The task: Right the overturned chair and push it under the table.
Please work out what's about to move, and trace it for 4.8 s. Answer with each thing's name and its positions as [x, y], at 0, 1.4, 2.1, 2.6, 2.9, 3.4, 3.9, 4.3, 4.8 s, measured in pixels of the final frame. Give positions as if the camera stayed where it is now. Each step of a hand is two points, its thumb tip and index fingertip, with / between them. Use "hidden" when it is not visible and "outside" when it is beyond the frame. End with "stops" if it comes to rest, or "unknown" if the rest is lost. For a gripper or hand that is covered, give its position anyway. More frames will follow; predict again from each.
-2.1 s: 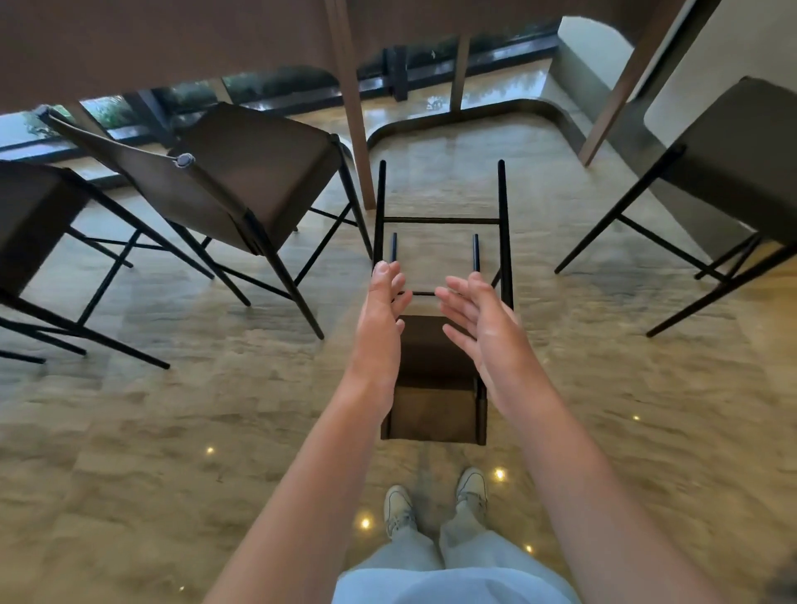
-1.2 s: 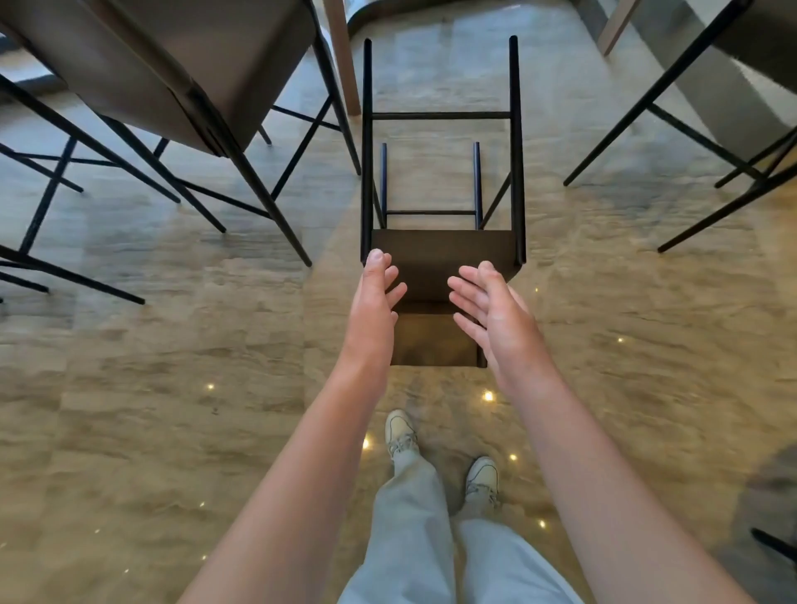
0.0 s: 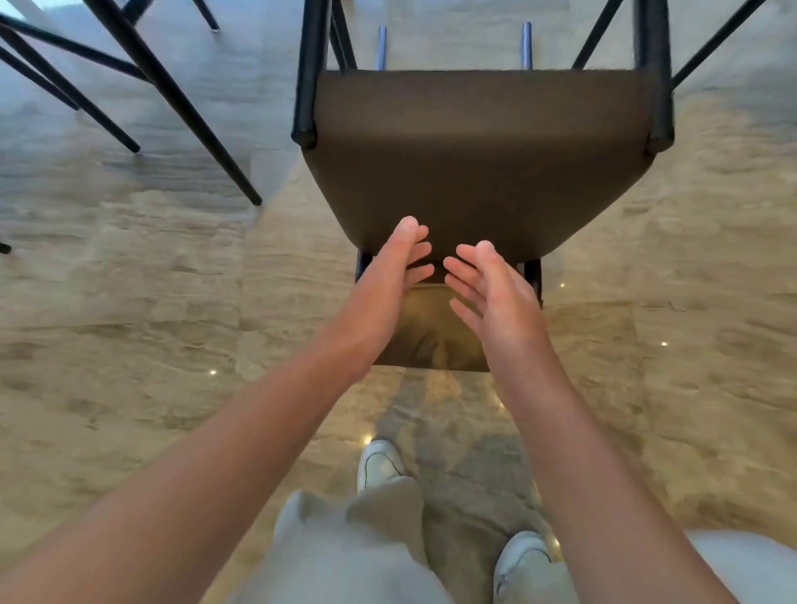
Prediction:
brown leather bar chair with black legs: [471, 162] [471, 162] [471, 162] [446, 268] [446, 268] [446, 267] [449, 272] [451, 279] [469, 312]
left hand: [408, 217]/[427, 223] [410, 329]/[423, 327] [407, 364]/[428, 372] [413, 361]/[428, 365] [418, 362]/[424, 364] [417, 360]/[423, 366] [417, 359]/[425, 362] [420, 365]/[427, 369] [434, 399]/[444, 402]
right hand: [480, 245]/[461, 246] [457, 327]/[452, 323] [453, 367]/[449, 370] [464, 361]/[458, 360] [462, 360]/[458, 361] [462, 358]/[455, 357] [461, 356]/[455, 356] [464, 363]/[458, 365] [485, 395]/[477, 396]

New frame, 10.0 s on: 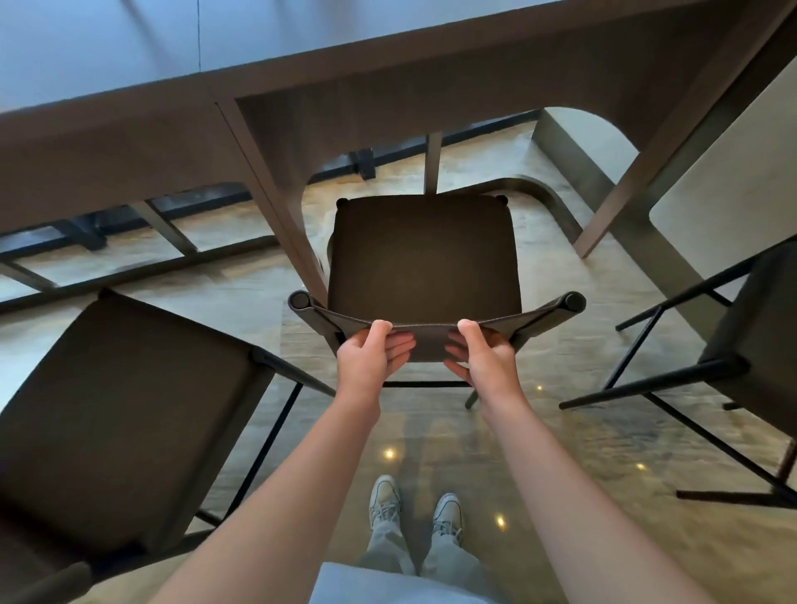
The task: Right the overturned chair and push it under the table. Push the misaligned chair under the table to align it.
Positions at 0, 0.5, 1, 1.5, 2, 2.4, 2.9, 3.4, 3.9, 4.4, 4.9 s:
left hand: [388, 326]/[400, 332] [386, 323]/[399, 330] [346, 262]/[386, 266] outside unknown
right hand: [459, 322]/[457, 328] [461, 318]/[453, 325] [487, 248]/[463, 255] outside unknown

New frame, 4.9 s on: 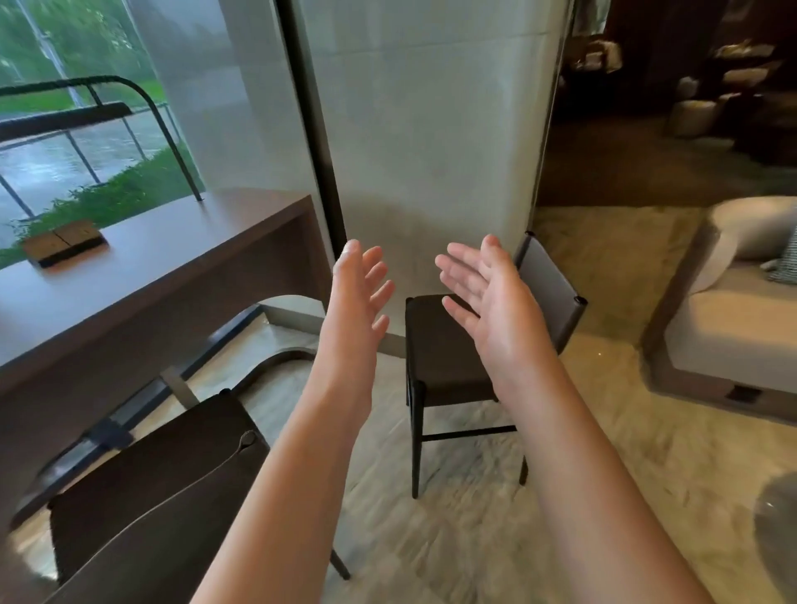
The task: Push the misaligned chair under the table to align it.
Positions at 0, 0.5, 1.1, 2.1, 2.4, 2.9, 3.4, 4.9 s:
left hand: [353, 242]/[384, 241] [482, 223]/[496, 224] [550, 202]/[557, 212] [689, 163]/[692, 177] [671, 158]/[678, 169] [594, 154]/[595, 163] [564, 141]/[553, 151] [542, 192]/[517, 210]
right hand: [483, 238]/[446, 239] [594, 231]/[560, 232] [612, 213]/[593, 219] [735, 172]/[711, 185] [718, 165]/[700, 168] [632, 147]/[611, 159] [583, 136]/[563, 149] [525, 177]/[515, 190]

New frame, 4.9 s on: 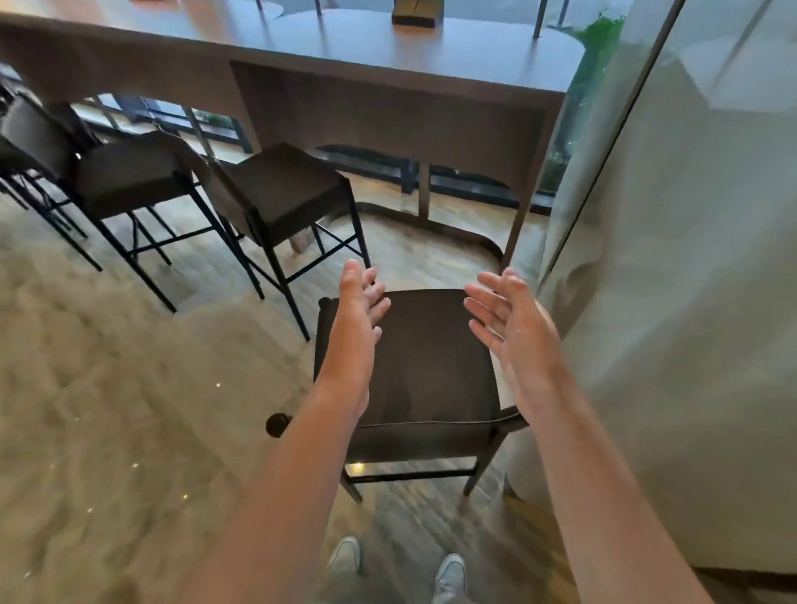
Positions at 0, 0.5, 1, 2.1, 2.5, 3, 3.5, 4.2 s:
brown leather bar chair with black legs: [421, 359] [421, 359] [421, 359] [403, 363] [400, 361] [387, 336] [365, 334] [362, 334]
left hand: [349, 264]/[376, 266] [333, 373]/[373, 380] [347, 426]/[366, 450] [271, 409]/[322, 423] [301, 410]/[332, 411] [288, 357]/[321, 357] [255, 343]/[281, 348] [234, 349]/[265, 369]
right hand: [500, 273]/[475, 273] [476, 361]/[455, 369] [467, 413]/[444, 443] [396, 416]/[396, 421] [387, 422]/[385, 417] [362, 378]/[363, 371] [313, 377]/[313, 372] [314, 371]/[314, 376]

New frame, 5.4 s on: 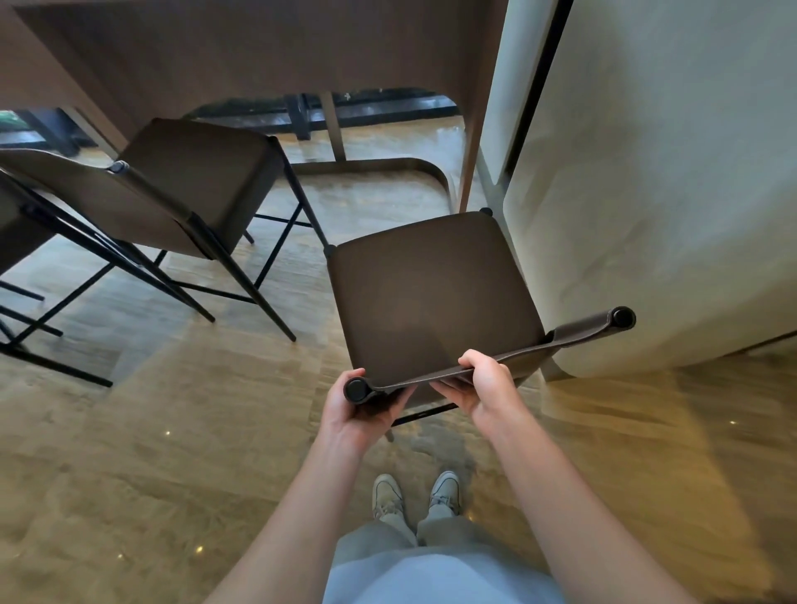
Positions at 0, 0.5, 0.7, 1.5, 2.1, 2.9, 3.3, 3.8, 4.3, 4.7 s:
brown leather bar chair with black legs: [430, 299] [392, 272] [359, 254] [307, 236] [317, 243] [357, 249] [360, 242] [374, 205] [429, 175] [458, 162]
left hand: [381, 375]/[396, 362] [325, 330]/[349, 327] [291, 301]/[321, 300] [233, 267]/[262, 276] [234, 297]/[270, 300] [326, 290]/[337, 294] [333, 298]/[341, 293] [377, 259]/[374, 249] [453, 217]/[456, 205] [485, 205]/[487, 193]
right hand: [455, 366]/[448, 361] [395, 337]/[390, 330] [356, 313]/[353, 304] [290, 294]/[300, 289] [337, 287]/[347, 303] [432, 313]/[418, 334] [421, 310]/[418, 328] [464, 259]/[464, 273] [521, 204]/[524, 212] [540, 186]/[547, 194]

